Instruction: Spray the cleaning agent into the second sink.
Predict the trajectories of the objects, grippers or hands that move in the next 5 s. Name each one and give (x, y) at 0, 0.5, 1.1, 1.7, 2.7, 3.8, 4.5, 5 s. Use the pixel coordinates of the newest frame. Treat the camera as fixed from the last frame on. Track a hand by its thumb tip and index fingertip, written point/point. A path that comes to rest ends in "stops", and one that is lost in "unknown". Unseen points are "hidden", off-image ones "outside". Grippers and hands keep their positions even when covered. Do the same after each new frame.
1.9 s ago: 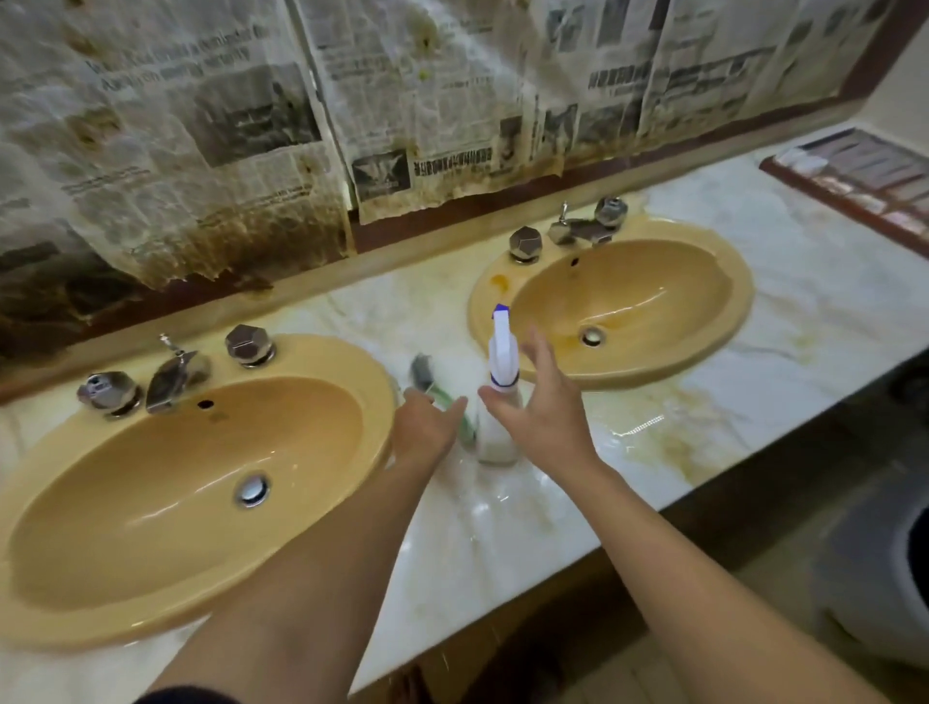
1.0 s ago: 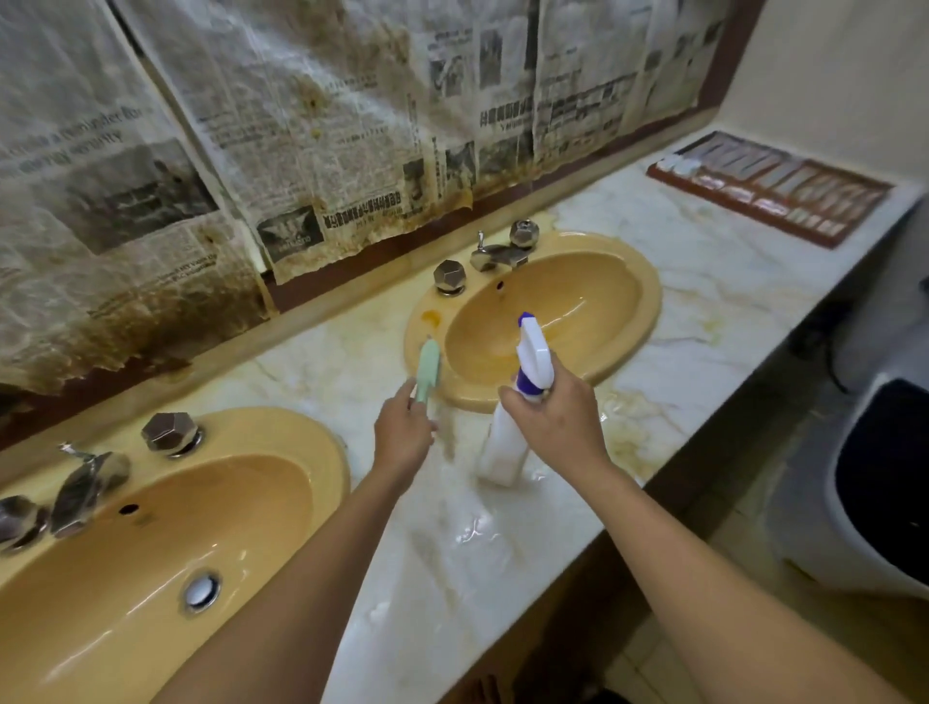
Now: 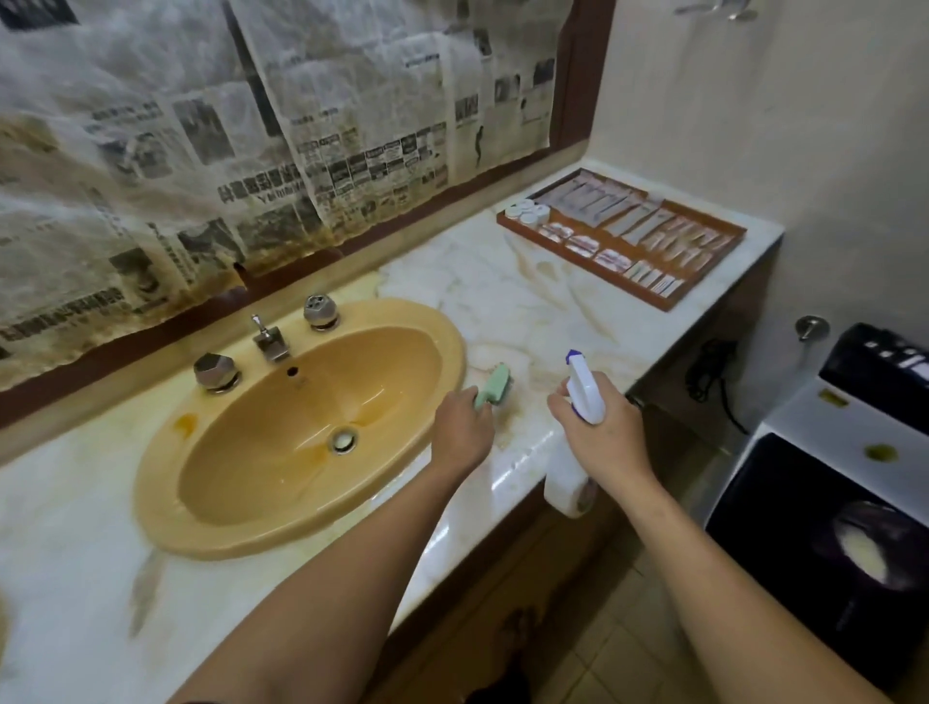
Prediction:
white spray bottle with purple nozzle: (575, 441) (601, 349) (582, 389) (512, 475) (398, 610) (541, 479) (544, 558) (429, 633)
light green scrub brush: (492, 390) (503, 328) stops
left hand: (477, 409)/(477, 424) (509, 332)/(494, 328) (512, 384)/(514, 382) (510, 479)/(515, 469) (399, 609)/(378, 592) (528, 475)/(513, 464) (549, 562)/(536, 548) (439, 642)/(428, 620)
right hand: (553, 397)/(566, 399) (580, 316)/(589, 318) (547, 348)/(553, 348) (467, 426)/(470, 435) (326, 590)/(315, 594) (512, 414)/(503, 409) (495, 514)/(486, 522) (372, 597)/(369, 604)

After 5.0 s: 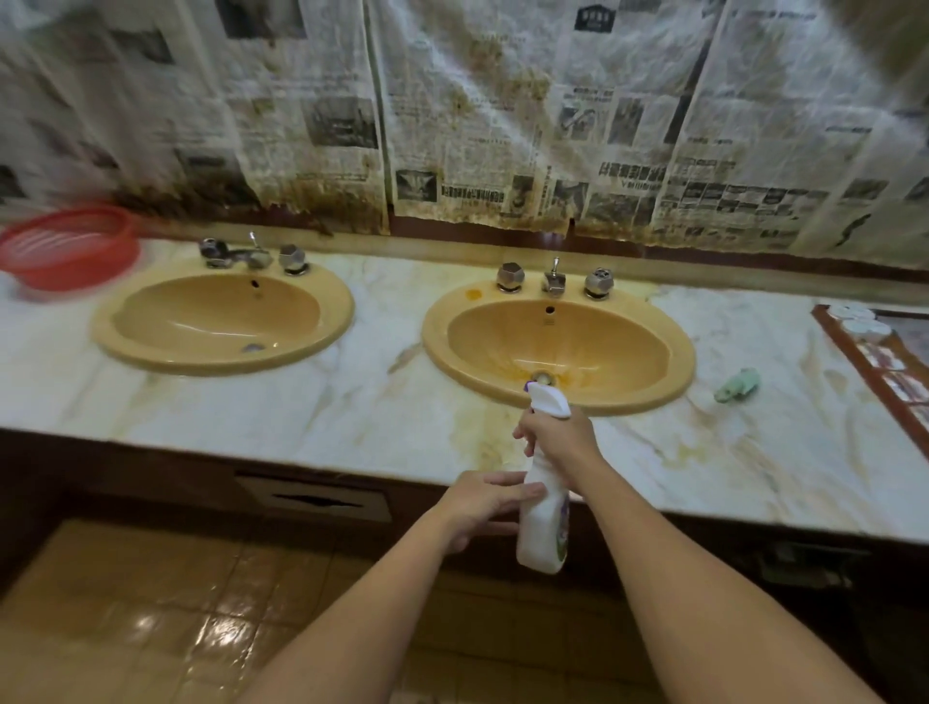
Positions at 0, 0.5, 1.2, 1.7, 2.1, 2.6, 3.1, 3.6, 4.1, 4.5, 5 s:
white spray bottle with purple nozzle: (544, 480) (561, 436) (620, 375) (607, 382) (597, 386) (574, 419) (550, 413) (564, 385) (527, 373) (557, 365) (638, 372)
left hand: (547, 489)/(543, 483) (518, 424)/(508, 420) (514, 379)/(468, 368) (509, 356)/(467, 338) (488, 340)/(463, 314) (476, 375)/(470, 329) (476, 372)/(470, 331) (477, 373)/(471, 333) (478, 353)/(476, 323) (509, 351)/(497, 319) (559, 361)/(534, 333)
right hand: (529, 432)/(523, 436) (546, 385)/(539, 391) (586, 346)/(581, 351) (587, 333)/(580, 334) (587, 332)/(589, 342) (570, 359)/(575, 359) (543, 358)/(542, 358) (553, 333)/(558, 345) (506, 331)/(504, 330) (539, 321)/(542, 323) (621, 327)/(621, 331)

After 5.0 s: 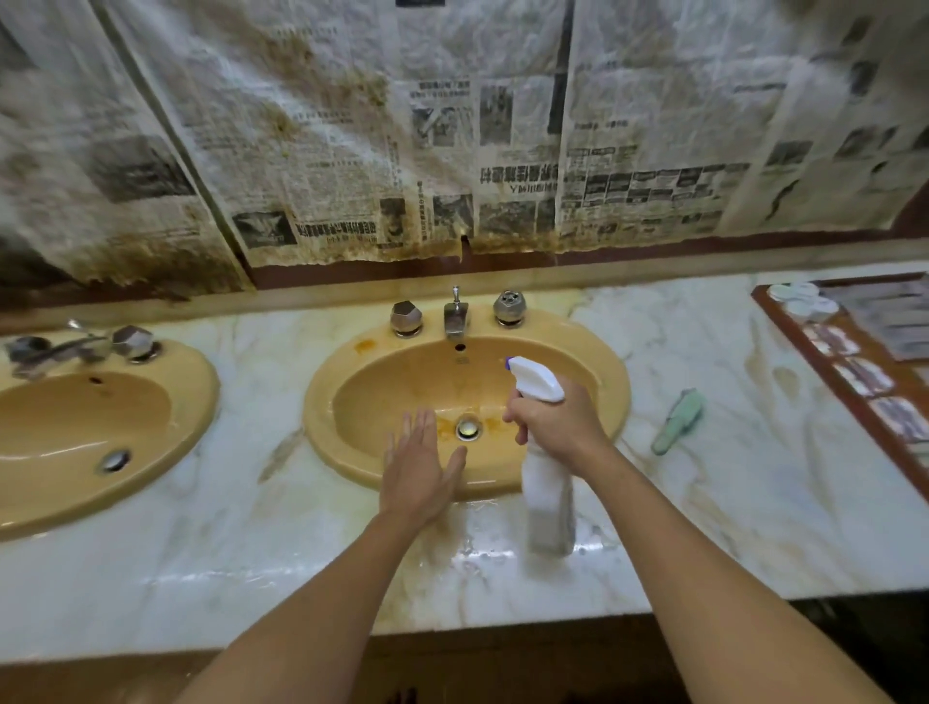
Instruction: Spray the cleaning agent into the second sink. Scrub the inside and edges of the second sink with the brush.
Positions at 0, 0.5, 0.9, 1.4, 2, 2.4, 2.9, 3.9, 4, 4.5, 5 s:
white spray bottle with purple nozzle: (547, 462) (752, 457) (781, 430) (779, 422) (779, 422) hidden hidden hidden hidden hidden hidden
light green scrub brush: (678, 421) (678, 421) (691, 415) (670, 403) (530, 394) (466, 429) (451, 434) (453, 438) (448, 419) (449, 408) (470, 412)
left hand: (459, 443)/(428, 406) (664, 429)/(646, 410) (685, 444)/(680, 441) (680, 434)/(666, 431) (525, 432)/(523, 423) (352, 437)/(302, 431) (370, 442)/(312, 421) stops
right hand: (514, 412)/(513, 420) (738, 412)/(724, 389) (770, 385)/(781, 381) (760, 452)/(806, 453) (525, 395)/(514, 420) (469, 420)/(494, 439) (455, 415)/(466, 427) (460, 419)/(465, 429) (457, 412)/(461, 422) (455, 400)/(455, 407) (478, 401)/(486, 414)

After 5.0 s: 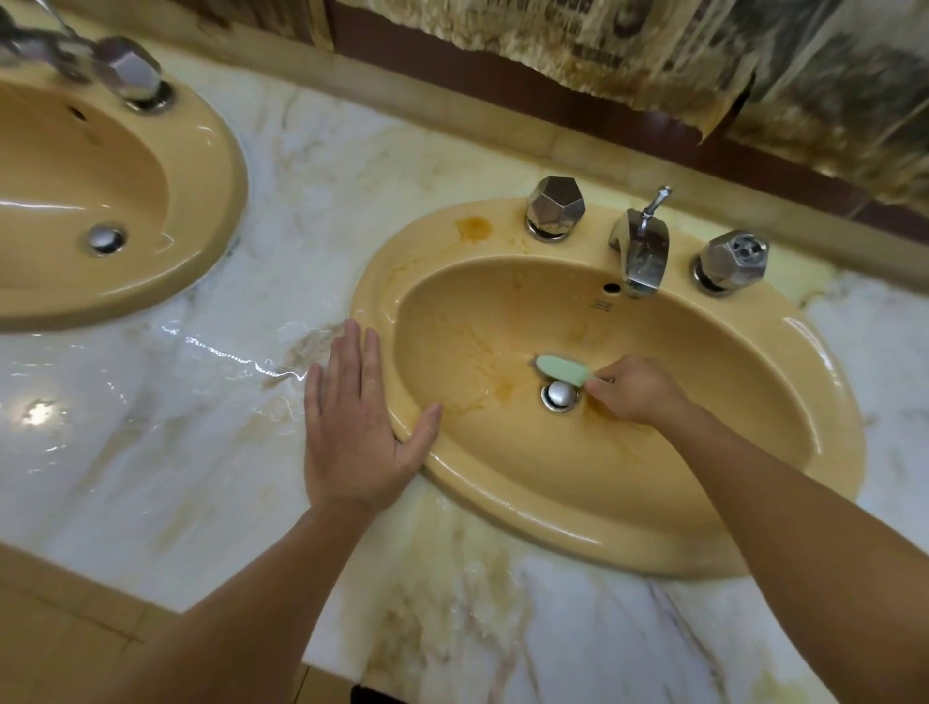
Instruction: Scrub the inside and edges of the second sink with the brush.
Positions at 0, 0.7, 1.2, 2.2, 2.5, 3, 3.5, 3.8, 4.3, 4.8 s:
light green scrub brush: (572, 373) (621, 398) (644, 413) (574, 451) (562, 411) (529, 396) (510, 400) (548, 346) (569, 373) (600, 362)
right hand: (595, 372)/(598, 394) (637, 398)/(662, 418) (672, 417)/(688, 427) (602, 441)/(620, 461) (582, 420)/(596, 443) (553, 405)/(560, 421) (536, 397)/(538, 412) (564, 357)/(565, 364) (588, 370)/(588, 377) (610, 373)/(617, 374)

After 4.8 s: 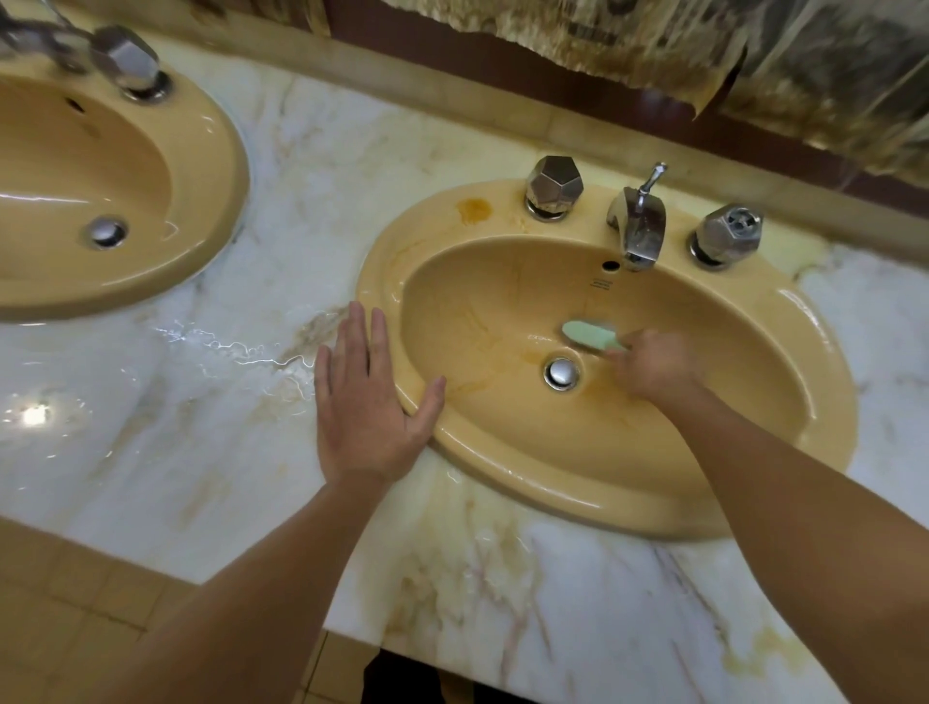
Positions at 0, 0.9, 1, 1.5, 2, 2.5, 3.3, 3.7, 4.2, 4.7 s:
light green scrub brush: (599, 340) (652, 374) (634, 430) (637, 406) (625, 450) (620, 432) (571, 443) (637, 463) stops
right hand: (610, 350)/(616, 351) (661, 388)/(687, 397) (658, 415)/(688, 428) (657, 401)/(667, 410) (665, 428)/(676, 446) (645, 416)/(655, 435) (605, 429)/(620, 449) (670, 439)/(689, 455) (670, 450)/(684, 463) (653, 444)/(669, 464)

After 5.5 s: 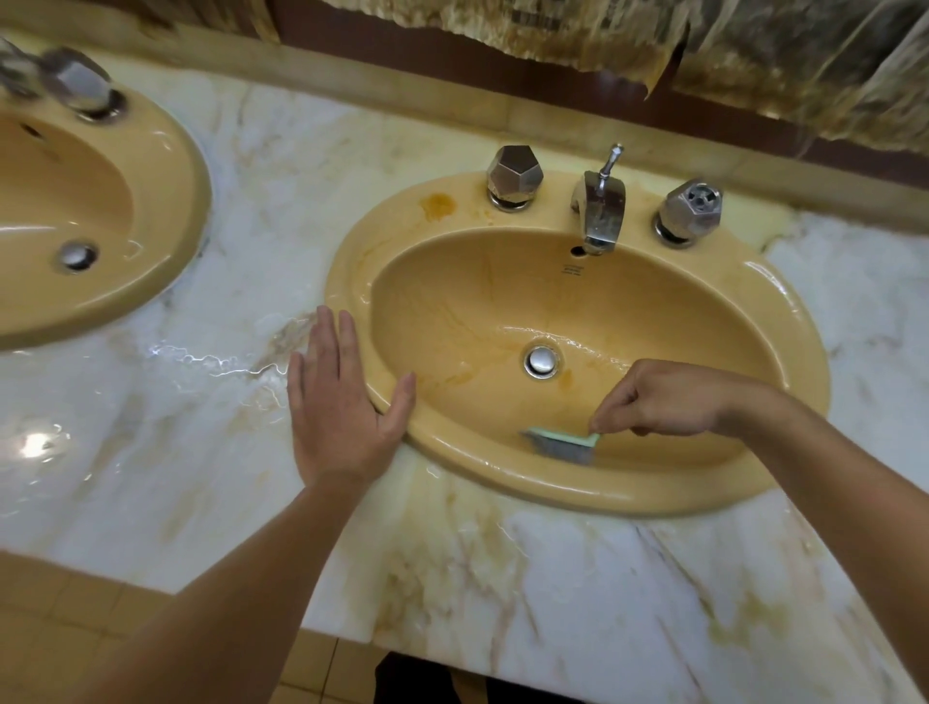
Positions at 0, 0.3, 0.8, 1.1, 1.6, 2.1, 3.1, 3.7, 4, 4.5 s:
light green scrub brush: (572, 443) (563, 436) (542, 431) (493, 418) (453, 397) (433, 381) (476, 391) (478, 365) (480, 328) (465, 316)
left hand: (404, 370)/(339, 314) (403, 371)/(338, 315) (402, 371)/(337, 316) (403, 371)/(339, 316) (405, 369)/(338, 316) (405, 370)/(338, 315) (377, 346)/(320, 302) (330, 312)/(307, 269) stops
right hand: (595, 423)/(605, 437) (564, 414)/(589, 429) (547, 416)/(580, 431) (523, 413)/(533, 431) (485, 405)/(487, 416) (463, 393)/(462, 405) (499, 392)/(500, 410) (499, 362)/(500, 378) (493, 337)/(496, 354) (481, 333)/(477, 345)

